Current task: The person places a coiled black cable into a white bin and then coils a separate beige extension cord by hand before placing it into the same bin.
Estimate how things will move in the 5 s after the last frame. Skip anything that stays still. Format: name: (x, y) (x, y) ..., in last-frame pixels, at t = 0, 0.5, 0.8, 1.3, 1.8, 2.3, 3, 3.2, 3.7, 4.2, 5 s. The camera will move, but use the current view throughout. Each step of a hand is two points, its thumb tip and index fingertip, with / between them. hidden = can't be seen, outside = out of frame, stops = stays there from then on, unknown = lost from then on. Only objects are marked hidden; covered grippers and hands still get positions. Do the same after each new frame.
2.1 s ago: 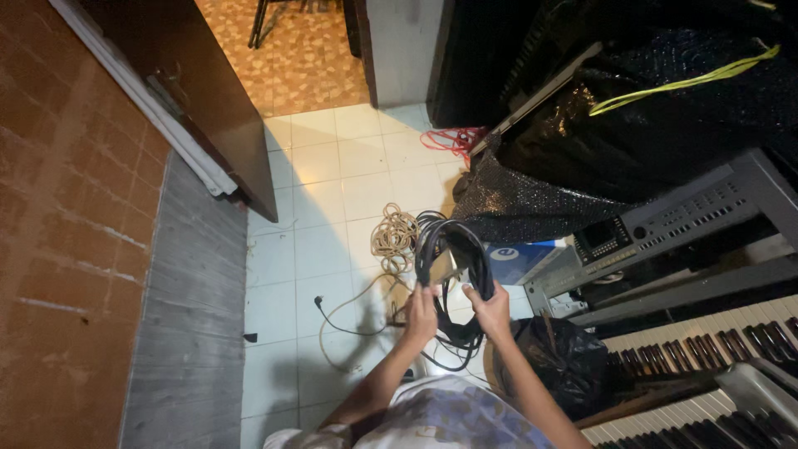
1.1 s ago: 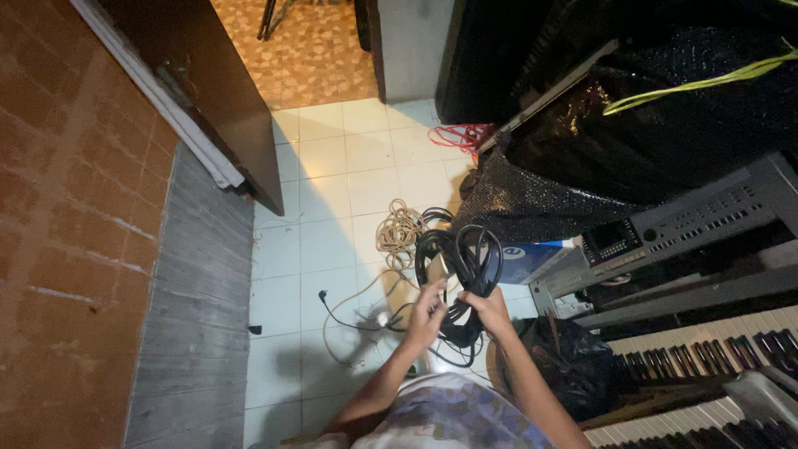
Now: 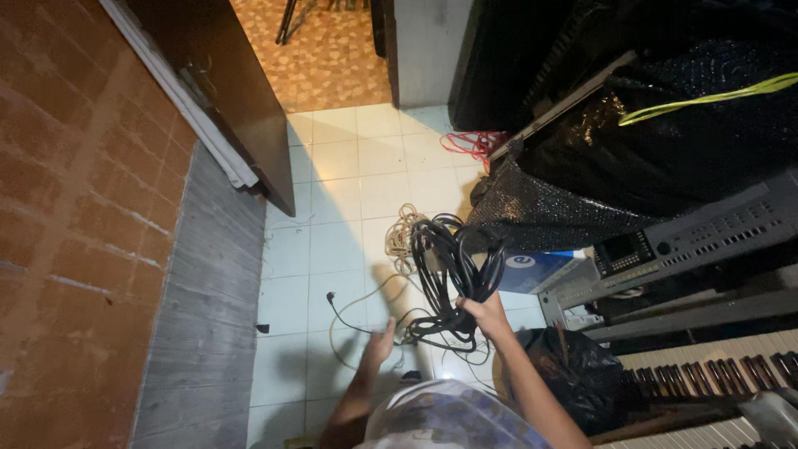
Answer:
coiled black cable with white power strip: (451, 274) (419, 283) (413, 284) (401, 325) (367, 374) outside outside outside outside outside outside
left hand: (394, 311)/(381, 337) (371, 271)/(401, 275) (370, 289)/(394, 288) (374, 357)/(370, 372) (350, 423)/(347, 415) outside outside outside outside outside outside
right hand: (461, 302)/(464, 291) (449, 313)/(439, 313) (464, 306)/(458, 316) (468, 314)/(469, 326) (423, 348)/(425, 354) (321, 425)/(330, 430) outside outside outside outside outside

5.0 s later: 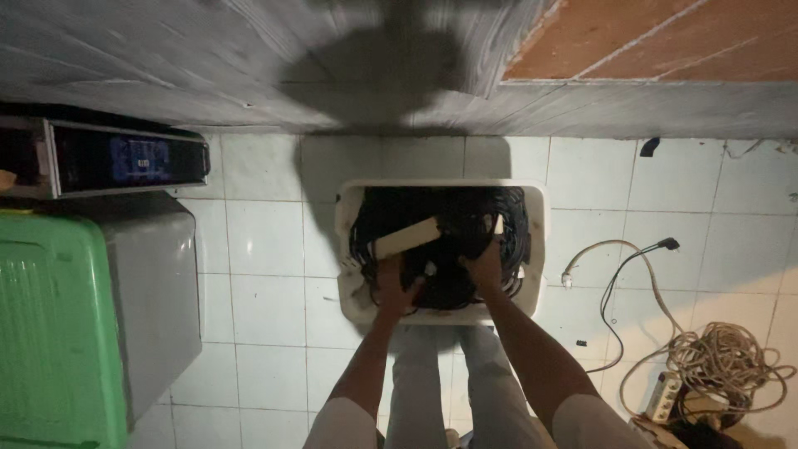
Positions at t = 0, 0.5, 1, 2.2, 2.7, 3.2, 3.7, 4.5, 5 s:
coiled black cable with white power strip: (434, 252) (431, 252) (431, 256) (426, 260) (425, 260) (427, 260) (431, 248) (427, 263) (425, 273)
left hand: (424, 277)/(395, 248) (447, 318)/(442, 277) (447, 312)/(450, 288) (423, 327)/(429, 296) (411, 318)/(405, 327) (417, 306)/(408, 308) (409, 298)/(401, 292) (451, 240)/(423, 205) (441, 237)/(425, 201)
right hand: (460, 258)/(484, 232) (460, 259)/(496, 239) (453, 264)/(491, 247) (441, 289)/(449, 296) (436, 281)/(439, 291) (442, 281)/(441, 294) (459, 290)/(492, 283) (437, 264)/(483, 234) (430, 270)/(472, 234)

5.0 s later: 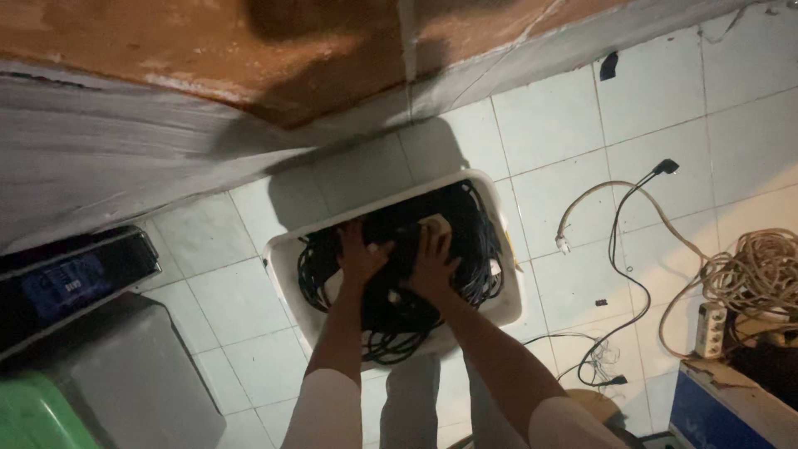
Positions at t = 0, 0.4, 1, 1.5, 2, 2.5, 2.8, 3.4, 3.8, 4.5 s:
coiled black cable with white power strip: (393, 284) (390, 280) (366, 283) (367, 294) stops
left hand: (392, 245)/(364, 213) (394, 244)/(364, 225) (404, 324)/(389, 296) (378, 436)/(348, 388) outside outside outside outside outside outside
right hand: (395, 281)/(426, 230) (392, 283)/(427, 229) (415, 310)/(429, 260) (421, 444)/(442, 387) outside outside outside outside outside outside

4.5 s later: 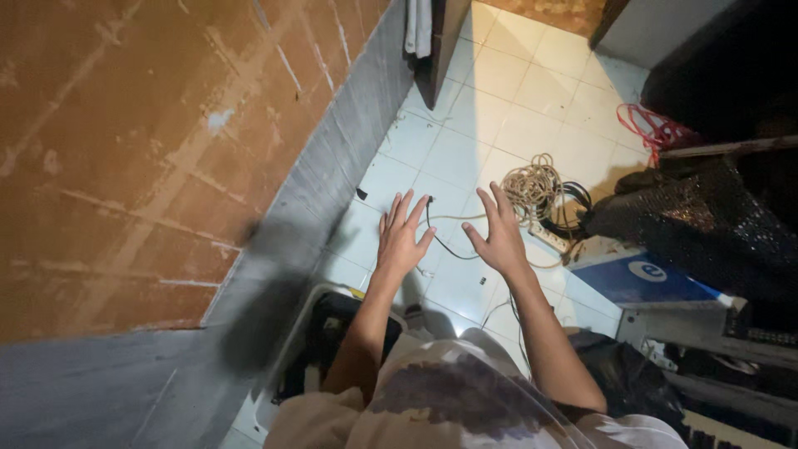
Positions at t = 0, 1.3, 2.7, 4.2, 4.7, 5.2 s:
beige extension cord: (532, 190) (532, 190) (430, 206) (466, 163) (429, 170) (437, 157)
left hand: (433, 231)/(425, 196) (418, 226)/(400, 204) (404, 270)/(394, 263) (399, 213)/(423, 211) (386, 181)/(390, 190) (424, 173)/(413, 181)
right hand: (465, 226)/(481, 190) (425, 200)/(426, 174) (409, 276)/(402, 268) (422, 197)/(426, 201) (444, 157)/(435, 162) (456, 137)/(459, 153)

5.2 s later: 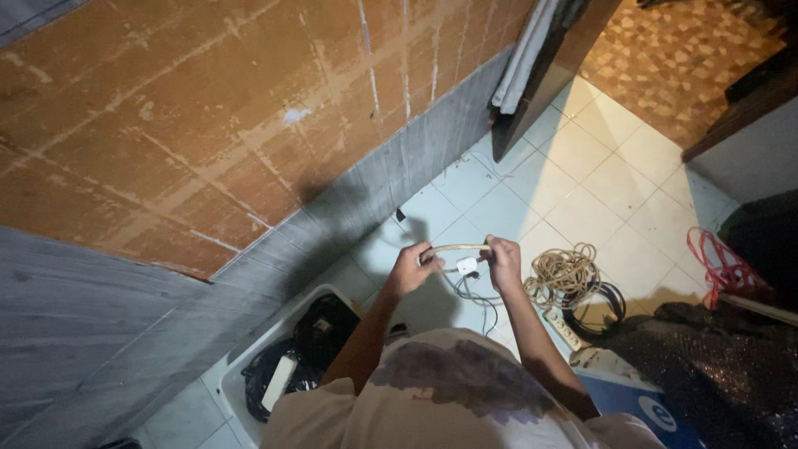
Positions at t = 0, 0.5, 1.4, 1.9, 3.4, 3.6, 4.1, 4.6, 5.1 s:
beige extension cord: (464, 249) (461, 244) (460, 274) (455, 267) (447, 269) (449, 269) (452, 291) (445, 260) (427, 254)
left hand: (444, 262)/(430, 263) (422, 252)/(445, 252) (445, 255)/(445, 261) (429, 279)/(429, 264) (417, 262)/(430, 253) (424, 261)/(434, 259) (444, 272)/(440, 270) (431, 254)/(436, 253) (402, 241)/(399, 240)
right hand: (491, 237)/(488, 254) (494, 228)/(492, 255) (446, 255)/(453, 261) (474, 247)/(482, 263) (459, 250)/(457, 262) (464, 247)/(464, 263) (448, 272)/(452, 258) (458, 250)/(452, 249) (442, 258)/(439, 261)

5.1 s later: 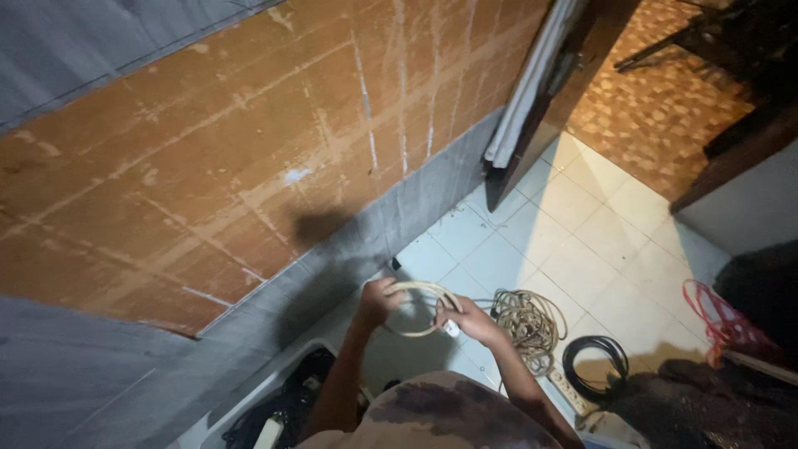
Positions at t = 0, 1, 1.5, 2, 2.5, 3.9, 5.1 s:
beige extension cord: (424, 307) (428, 295) (434, 289) (419, 286) (437, 314) (444, 312) (439, 295)
left hand: (399, 293)/(396, 292) (411, 298)/(411, 298) (395, 313)/(421, 296) (398, 297)/(410, 298) (423, 312)/(420, 306) (436, 319)/(446, 305) (397, 275)/(402, 287)
right hand: (438, 312)/(436, 315) (450, 283)/(448, 289) (458, 271)/(460, 279) (443, 284)/(447, 298) (457, 297)/(436, 296) (450, 312)/(446, 307) (466, 295)/(461, 288)

